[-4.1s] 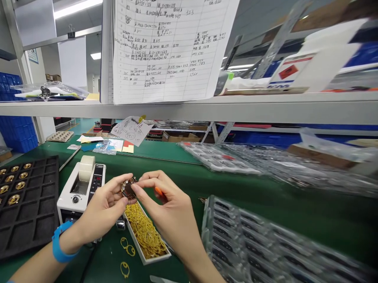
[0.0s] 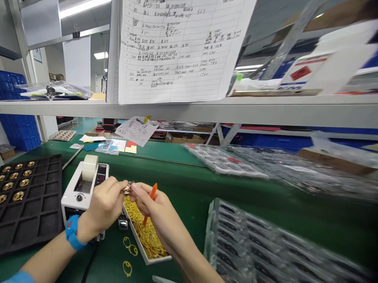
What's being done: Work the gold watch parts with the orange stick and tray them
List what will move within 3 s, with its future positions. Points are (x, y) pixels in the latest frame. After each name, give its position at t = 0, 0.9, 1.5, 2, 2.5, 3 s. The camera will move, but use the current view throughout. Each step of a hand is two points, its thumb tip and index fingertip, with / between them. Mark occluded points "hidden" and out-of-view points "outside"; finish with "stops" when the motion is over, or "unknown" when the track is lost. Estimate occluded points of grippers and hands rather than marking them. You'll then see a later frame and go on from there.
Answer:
orange stick: (150, 204) (182, 198) (172, 187) (159, 194) (163, 197) (158, 193)
gold watch case: (128, 189) (165, 170) (150, 176) (140, 196) (142, 200) (138, 193)
left hand: (121, 185)/(129, 184) (82, 231)/(88, 239) (102, 200)/(101, 209) (138, 192)/(129, 203) (139, 198)/(129, 208) (123, 185)/(116, 190)
right hand: (134, 181)/(135, 199) (160, 180)/(162, 185) (158, 180)/(154, 189) (149, 194)/(150, 207) (152, 197)/(153, 211) (148, 192)/(150, 206)

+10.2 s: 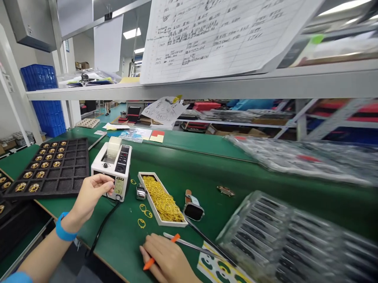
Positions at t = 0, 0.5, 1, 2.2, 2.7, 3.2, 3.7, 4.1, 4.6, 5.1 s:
orange stick: (162, 252) (164, 245) (166, 240) (195, 220) (191, 236) (200, 230) (183, 238) (217, 228) (214, 224) (217, 227)
gold watch case: hidden hidden hidden (156, 198) (155, 198) (158, 203) (158, 207) (158, 211) (159, 212) (152, 210)
left hand: (118, 182)/(115, 182) (48, 210)/(49, 217) (63, 160)/(57, 162) (156, 200)/(161, 191) (155, 202)/(160, 190) (160, 207)/(165, 196) (159, 210)/(165, 198) (160, 205)/(166, 205) (165, 219)/(168, 210) (164, 216)/(161, 210)

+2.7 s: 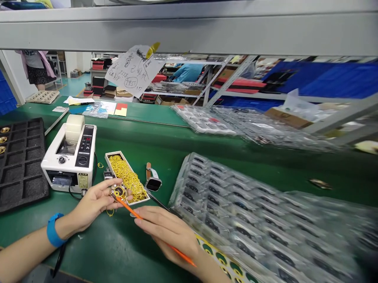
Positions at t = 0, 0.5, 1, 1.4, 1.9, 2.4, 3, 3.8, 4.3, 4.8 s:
orange stick: (155, 230) (163, 222) (147, 231) (178, 214) (174, 209) (177, 212) (174, 212) (142, 209) (151, 208) (169, 196)
gold watch case: (119, 192) (122, 197) (122, 199) (122, 204) (123, 206) (116, 205) (118, 208) (125, 205) (125, 203) (113, 191)
left hand: (119, 199)/(123, 180) (124, 204)/(129, 185) (123, 204)/(128, 186) (124, 200)/(130, 193) (130, 215)/(132, 200) (129, 210)/(125, 200) (126, 202)/(125, 200) (127, 214)/(134, 192) (121, 209)/(127, 190) (116, 197)/(116, 180)
right hand: (147, 227)/(132, 223) (152, 214)/(142, 209) (143, 229)/(127, 218) (166, 207)/(155, 203) (163, 202)/(151, 200) (167, 205)/(151, 204) (163, 206)/(149, 206) (132, 205)/(128, 206) (134, 210)/(136, 214) (156, 195)/(157, 203)

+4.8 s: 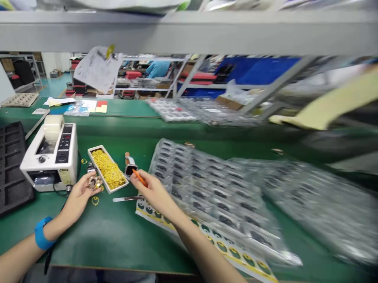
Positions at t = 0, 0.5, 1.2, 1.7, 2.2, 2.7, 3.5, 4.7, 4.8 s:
orange stick: (140, 178) (258, 179) (229, 203) (178, 133) (155, 156) (118, 193) (123, 181) (117, 187) (114, 188)
gold watch case: (94, 182) (90, 180) (92, 183) (94, 185) (94, 187) (104, 197) (103, 189) stops
left hand: (97, 187)/(97, 173) (90, 177)/(90, 170) (96, 183)/(94, 174) (97, 184)/(96, 176) (98, 190)/(99, 176) (107, 195)/(104, 204) (106, 194)/(108, 176) (107, 188)/(105, 183) (106, 186)/(104, 184)
right hand: (130, 179)/(132, 185) (235, 180)/(234, 187) (214, 199)/(213, 205) (175, 139)/(178, 140) unknown

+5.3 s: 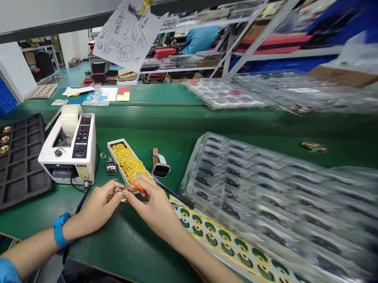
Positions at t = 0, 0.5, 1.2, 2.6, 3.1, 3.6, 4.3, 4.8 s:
orange stick: (139, 188) (150, 211) (147, 215) (150, 207) (147, 207) (160, 205) (152, 202) (152, 202)
gold watch case: (120, 193) (122, 198) (117, 201) (121, 199) (124, 196) (130, 198) (133, 200) (133, 201)
left hand: (127, 193)/(126, 194) (132, 197)/(121, 194) (124, 199)/(127, 193) (130, 199)/(122, 204) (118, 205)/(120, 189) (67, 172)/(67, 179) (130, 198)/(125, 209) (130, 197)/(125, 209)
right hand: (126, 188)/(130, 196) (133, 196)/(124, 194) (129, 202)/(123, 197) (127, 194)/(137, 214) (128, 196)/(134, 211) (137, 201)/(136, 208) (143, 197)/(141, 205) (142, 198)/(140, 207)

